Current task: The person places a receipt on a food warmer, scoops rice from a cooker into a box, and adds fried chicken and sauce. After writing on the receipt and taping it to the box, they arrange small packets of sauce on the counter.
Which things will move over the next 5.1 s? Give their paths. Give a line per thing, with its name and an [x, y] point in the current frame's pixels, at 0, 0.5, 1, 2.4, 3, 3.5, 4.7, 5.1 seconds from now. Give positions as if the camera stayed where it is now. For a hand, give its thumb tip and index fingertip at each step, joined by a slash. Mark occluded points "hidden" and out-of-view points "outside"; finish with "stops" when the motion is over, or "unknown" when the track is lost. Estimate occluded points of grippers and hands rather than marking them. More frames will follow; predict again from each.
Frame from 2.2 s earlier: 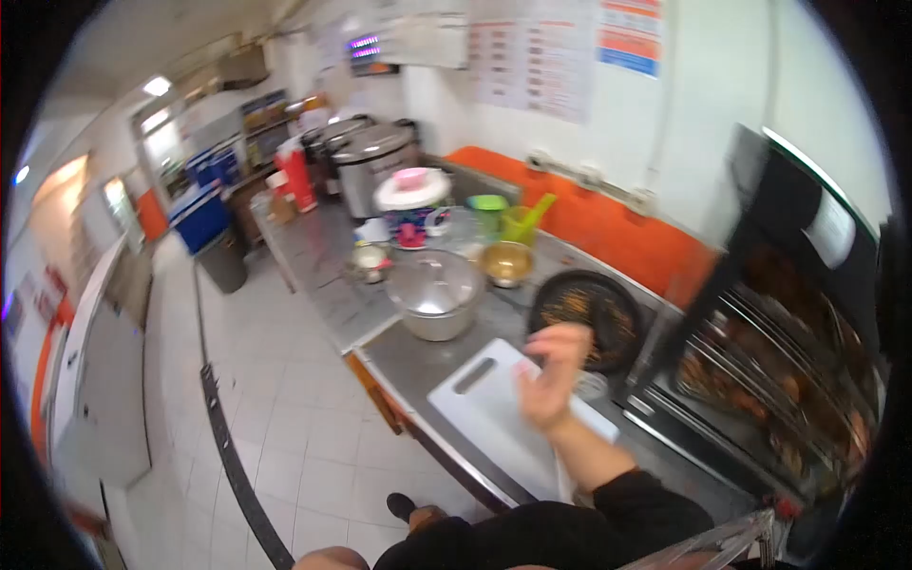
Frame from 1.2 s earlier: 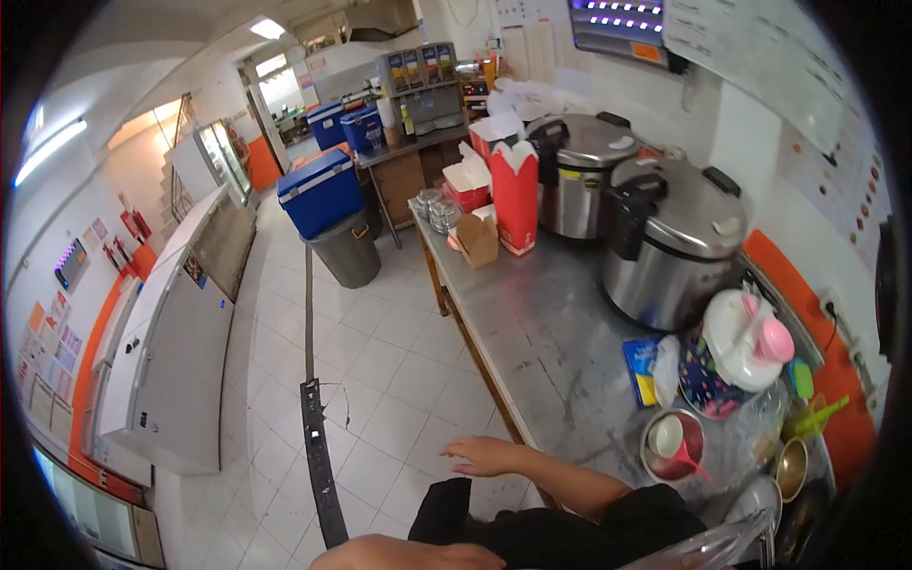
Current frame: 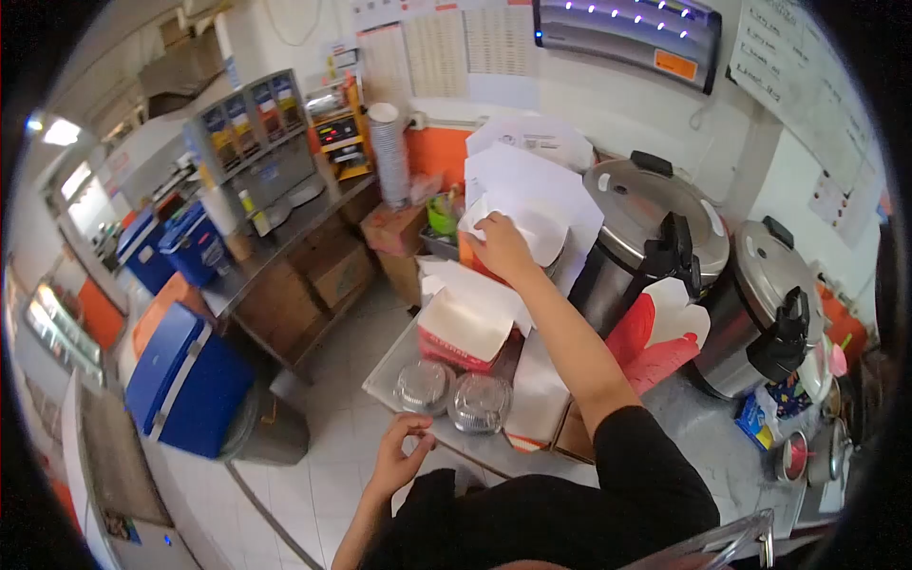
red paper takeout box: [516, 232] [513, 252] [465, 271] [759, 503] [824, 397] [824, 397] [747, 486] outside
rice cooker lid: [778, 285] [778, 285] [778, 285] [779, 287] [815, 238] [819, 237] [785, 286] [785, 286]
wrapped white rice ball: hidden hidden hidden hidden [786, 298] [755, 285] hidden hidden
left hand: [435, 441]/[433, 424] [462, 249]/[465, 222] [461, 315]/[435, 242] [802, 334]/[803, 286] [857, 244]/[831, 181] [857, 236]/[832, 174] [716, 475]/[706, 472] [751, 561]/[745, 555]
right hand: [468, 235]/[480, 235] [474, 228]/[481, 231] [439, 340]/[459, 348] [708, 515]/[720, 496] [775, 312]/[776, 300] [746, 288]/[753, 284] [740, 512]/[753, 504] unknown

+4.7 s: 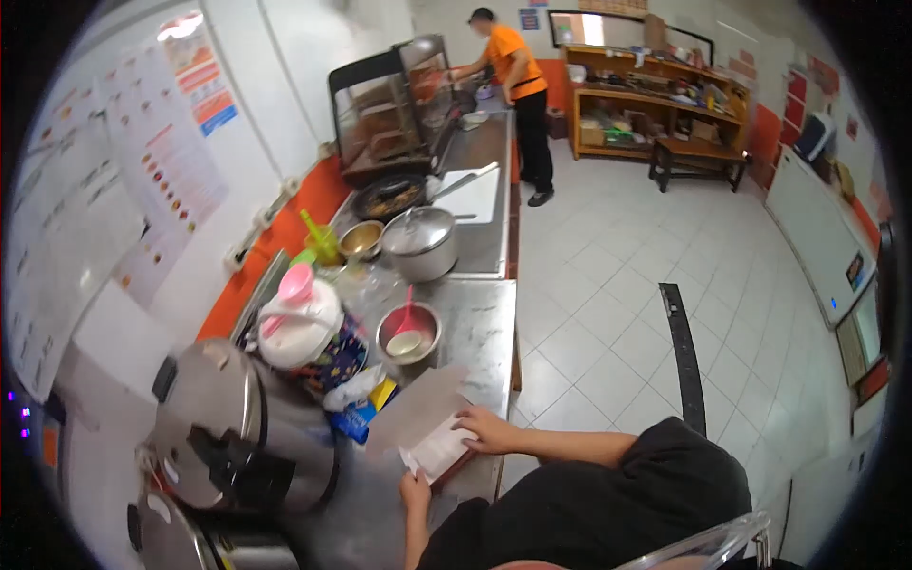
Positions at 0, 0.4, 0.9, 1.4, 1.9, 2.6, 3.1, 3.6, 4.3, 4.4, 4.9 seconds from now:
red paper takeout box: [432, 439] [576, 324] [591, 235] [522, 162] [487, 135] [479, 126] [479, 108] stops
left hand: [422, 467]/[420, 475] [539, 359]/[530, 370] [564, 260]/[558, 267] [513, 178]/[506, 185] [486, 151]/[482, 160] [449, 166]/[445, 166] [490, 130]/[488, 123] [495, 129]/[493, 126] [500, 127]/[500, 124] [506, 130]/[505, 126] [433, 120]/[422, 116]
right hand: [465, 444]/[456, 425] [612, 322]/[604, 319] [620, 233]/[616, 239] [604, 261]/[606, 258] [566, 189]/[566, 191] [494, 138]/[491, 136] [487, 134]/[481, 131] [487, 113]/[476, 114] [486, 104]/[469, 109] [486, 97]/[468, 105] [503, 97]/[495, 106]

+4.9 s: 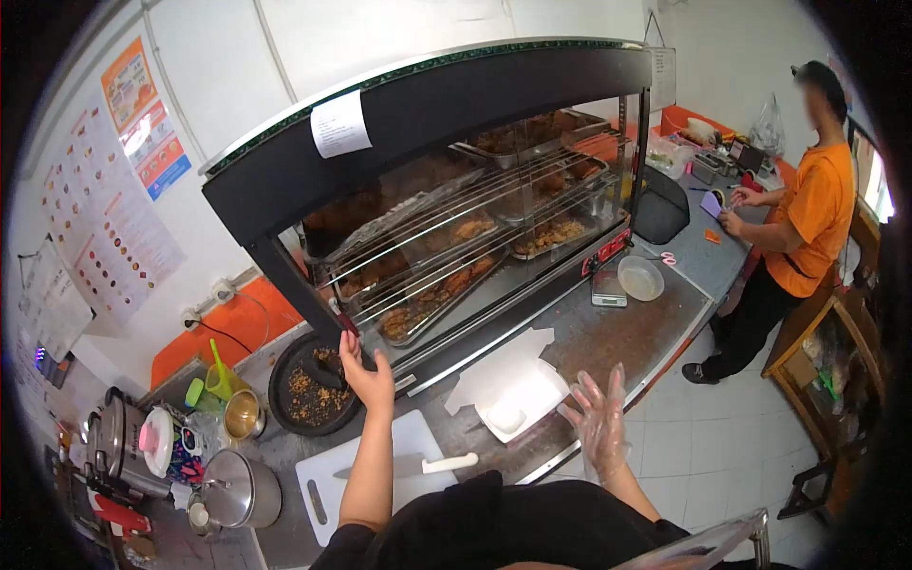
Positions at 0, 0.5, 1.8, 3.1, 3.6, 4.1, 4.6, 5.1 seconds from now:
sliding glass warmer door: [406, 264] [504, 225] stops
fried chicken piece: hidden hidden [499, 380] [526, 388] stops
black stone pestle: [322, 373] [322, 373] [322, 373] [312, 369] [393, 423] [549, 382] [533, 361] [538, 376]
left hand: [379, 350]/[348, 332] [422, 363]/[418, 351] [392, 473]/[393, 473] [363, 514]/[345, 510] [352, 515]/[336, 508] [361, 491]/[347, 485] [382, 497]/[375, 490] [393, 506]/[388, 498]
right hand: [625, 398]/[617, 368] [461, 370]/[456, 339] [516, 356]/[500, 363] [317, 391]/[310, 366] [393, 429]/[396, 407] [547, 390]/[559, 372] [530, 392]/[534, 375] [536, 401]/[532, 376]

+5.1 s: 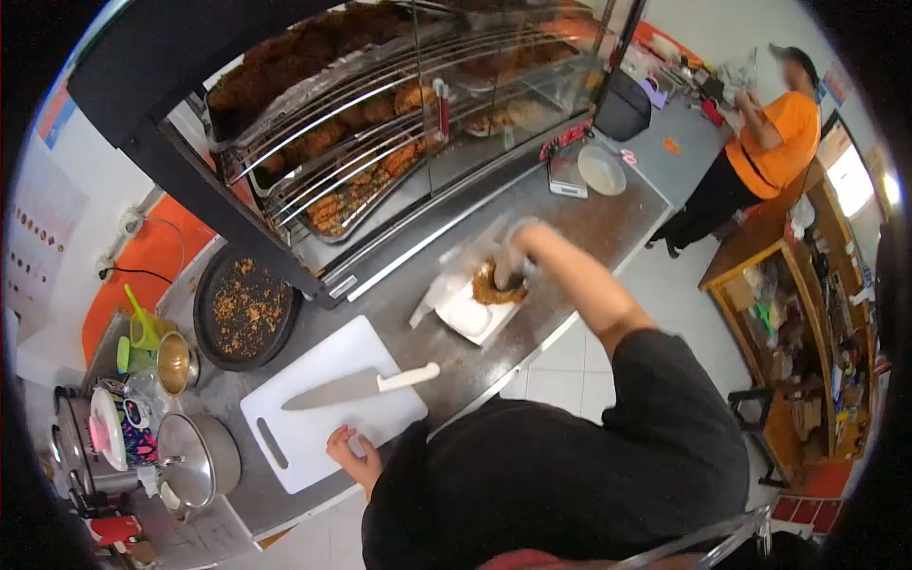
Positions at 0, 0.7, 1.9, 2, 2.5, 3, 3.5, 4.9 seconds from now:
red paper takeout box: [475, 296] [475, 296] [475, 296] [475, 296] [475, 296] [475, 296] [475, 296] [447, 275]
sliding glass warmer door: [484, 88] [484, 88] [484, 88] [484, 88] [484, 88] [484, 88] [465, 102] [415, 78]
black stone pestle: [504, 271] hidden [490, 273] [491, 282] [321, 363] [329, 358] stops
white paper receipt: outside outside outside outside outside outside outside [697, 411]
left hand: [359, 441]/[352, 434] [363, 424]/[357, 418] [359, 437]/[356, 433] [356, 434]/[352, 430] [382, 407]/[347, 399] [255, 344]/[248, 344] [323, 406]/[301, 395] [412, 299]/[406, 302]
right hand: [506, 301]/[497, 271] [496, 276]/[502, 266] [489, 303]/[479, 288] [484, 305]/[471, 279] [331, 379]/[316, 353] [387, 370]/[344, 362] [390, 172]/[393, 122] [695, 417]/[695, 403]

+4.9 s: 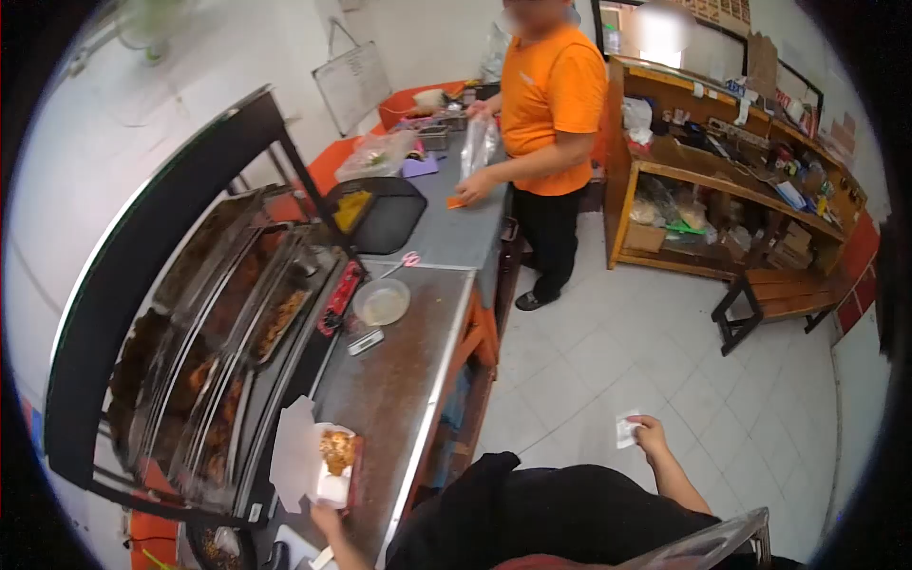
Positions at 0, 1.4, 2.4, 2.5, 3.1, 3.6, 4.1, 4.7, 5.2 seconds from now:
red paper takeout box: [328, 465] hidden [438, 196] stops
white paper receipt: [627, 429] [438, 145] [387, 149] [388, 147] [441, 158] [481, 191] [467, 185] stops
orange sauce packet: [456, 202] [456, 202] [456, 202] [456, 202] [459, 207] [461, 191] [437, 219] stops
blue pen: hidden [437, 153] [437, 153] [437, 153] [437, 153] [437, 153] [437, 153] [455, 167] [491, 181]
left hand: [317, 494]/[318, 496] [448, 164]/[433, 153] [407, 162]/[378, 163] [407, 161]/[379, 161] [458, 180]/[440, 171] [484, 212]/[484, 207] [477, 212]/[464, 198] [484, 205]/[471, 200] [486, 206]/[469, 198]
right hand: [632, 434]/[622, 421] [454, 155]/[436, 143] [371, 172]/[367, 170] [374, 174]/[367, 172] [460, 194]/[459, 196] [456, 168]/[457, 168] [448, 153]/[445, 152] [456, 169]/[449, 164] [477, 192]/[480, 198]

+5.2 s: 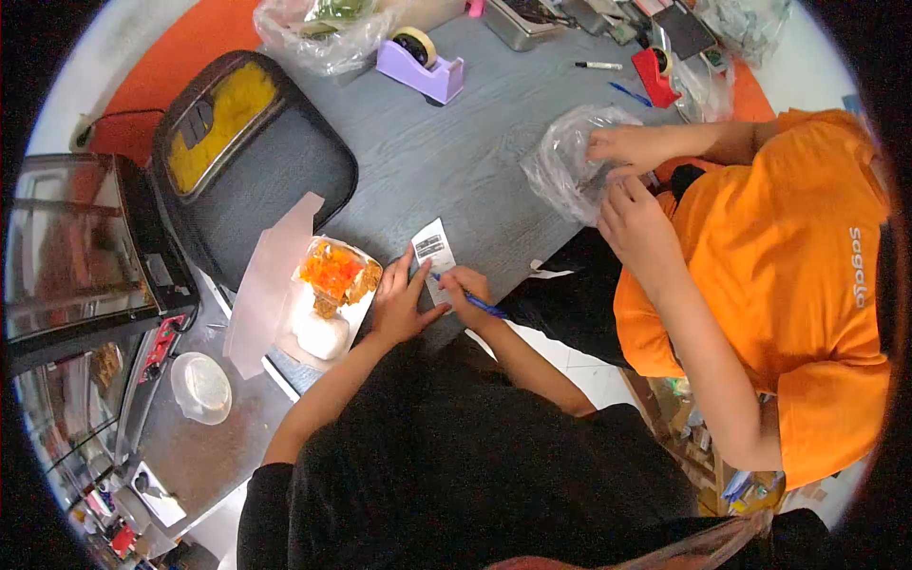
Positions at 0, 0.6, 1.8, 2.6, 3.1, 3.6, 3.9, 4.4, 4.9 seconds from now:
red paper takeout box: [322, 301] [322, 301] [322, 301] [303, 327] [322, 307] [323, 323] [322, 325] [326, 325] [330, 325]
white paper receipt: [435, 258] [435, 261] [437, 268] [352, 360] stops
blue pen: [480, 304] [467, 323] [474, 346] [320, 367] stops
left hand: [442, 306]/[428, 262] [437, 306]/[429, 262] [442, 311]/[429, 262] [256, 364]/[216, 352] [297, 355]/[273, 332] [291, 359]/[258, 334] [273, 375]/[261, 344] [296, 378]/[264, 341] [311, 381]/[277, 357]
right hand: [445, 279]/[445, 284] [437, 295]/[442, 297] [452, 308]/[457, 309] [325, 231]/[289, 217] [358, 287]/[362, 271] [364, 296]/[345, 271] [367, 293]/[344, 278] [370, 317]/[353, 280] [376, 327]/[363, 278]

